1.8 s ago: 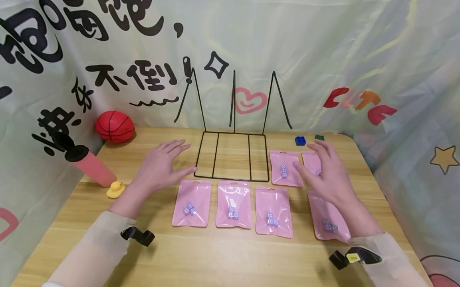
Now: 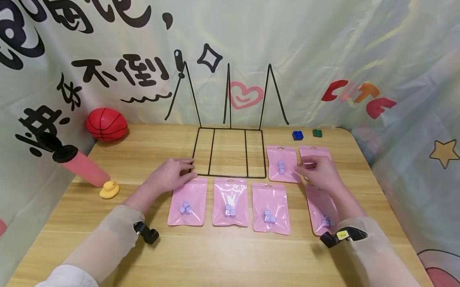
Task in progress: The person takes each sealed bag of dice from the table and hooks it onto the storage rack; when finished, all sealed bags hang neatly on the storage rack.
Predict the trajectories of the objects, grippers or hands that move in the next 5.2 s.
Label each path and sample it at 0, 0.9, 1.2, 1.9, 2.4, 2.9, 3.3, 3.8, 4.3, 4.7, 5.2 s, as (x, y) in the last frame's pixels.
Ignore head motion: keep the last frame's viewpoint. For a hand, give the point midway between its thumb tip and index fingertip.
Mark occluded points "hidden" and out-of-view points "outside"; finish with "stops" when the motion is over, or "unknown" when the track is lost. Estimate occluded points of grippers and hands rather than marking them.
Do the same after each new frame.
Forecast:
pink sealed bag of dice: (283, 164) (283, 164) (282, 164) (281, 164) (281, 164) (280, 164) (279, 164) (279, 162) (282, 159) (285, 157) (287, 153)
right hand: (303, 165) (298, 166) (294, 167) (297, 169) (297, 168) (293, 168) (293, 168) (295, 165) (299, 165) stops

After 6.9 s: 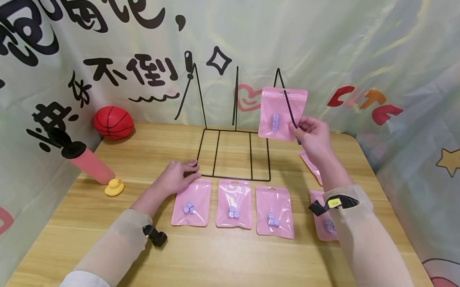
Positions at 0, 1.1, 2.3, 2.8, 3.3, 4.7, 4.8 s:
pink sealed bag of dice: (311, 165) (311, 165) (320, 167) (323, 164) (322, 157) (294, 150) (293, 149)
right hand: (293, 124) (323, 140) (340, 170) (342, 170) (340, 165) (308, 160) (306, 158)

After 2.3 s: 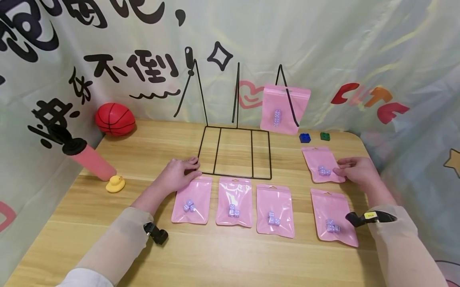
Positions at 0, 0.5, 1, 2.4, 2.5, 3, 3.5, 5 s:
pink sealed bag of dice: (323, 165) (326, 162) (325, 155) (297, 147) (296, 147) (289, 137) (286, 128) (286, 122)
right hand: (343, 167) (345, 167) (343, 162) (310, 158) (309, 156) (302, 148) (299, 139) (330, 161)

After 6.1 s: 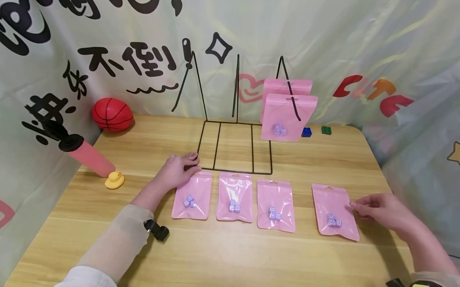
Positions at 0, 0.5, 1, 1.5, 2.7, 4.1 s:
pink sealed bag of dice: (335, 212) (334, 210) (335, 185) (302, 160) (233, 139) (237, 97)
right hand: (358, 207) (355, 209) (358, 187) (323, 162) (255, 143) (259, 112)

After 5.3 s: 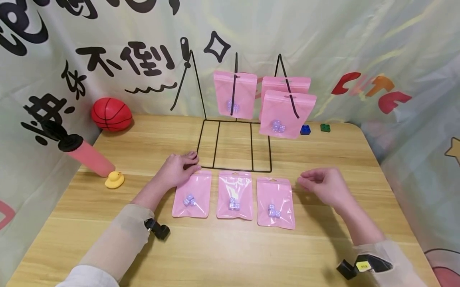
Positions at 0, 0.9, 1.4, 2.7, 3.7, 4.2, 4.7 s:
pink sealed bag of dice: (275, 203) (275, 196) (279, 172) (234, 140) (232, 117) (234, 110) (234, 108)
right hand: (303, 180) (294, 195) (299, 177) (258, 146) (252, 124) (253, 114) (253, 114)

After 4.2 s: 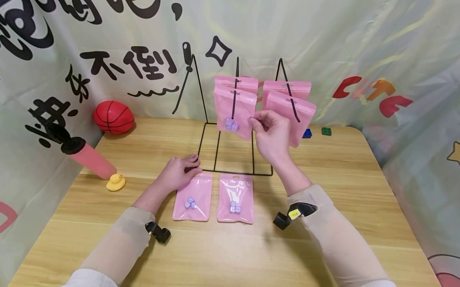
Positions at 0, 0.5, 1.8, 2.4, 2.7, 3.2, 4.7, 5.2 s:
pink sealed bag of dice: (193, 198) (193, 198) (193, 198) (193, 198) (193, 198) (193, 198) (194, 194) (185, 168)
right hand: (254, 118) (254, 118) (268, 157) (270, 168) stops

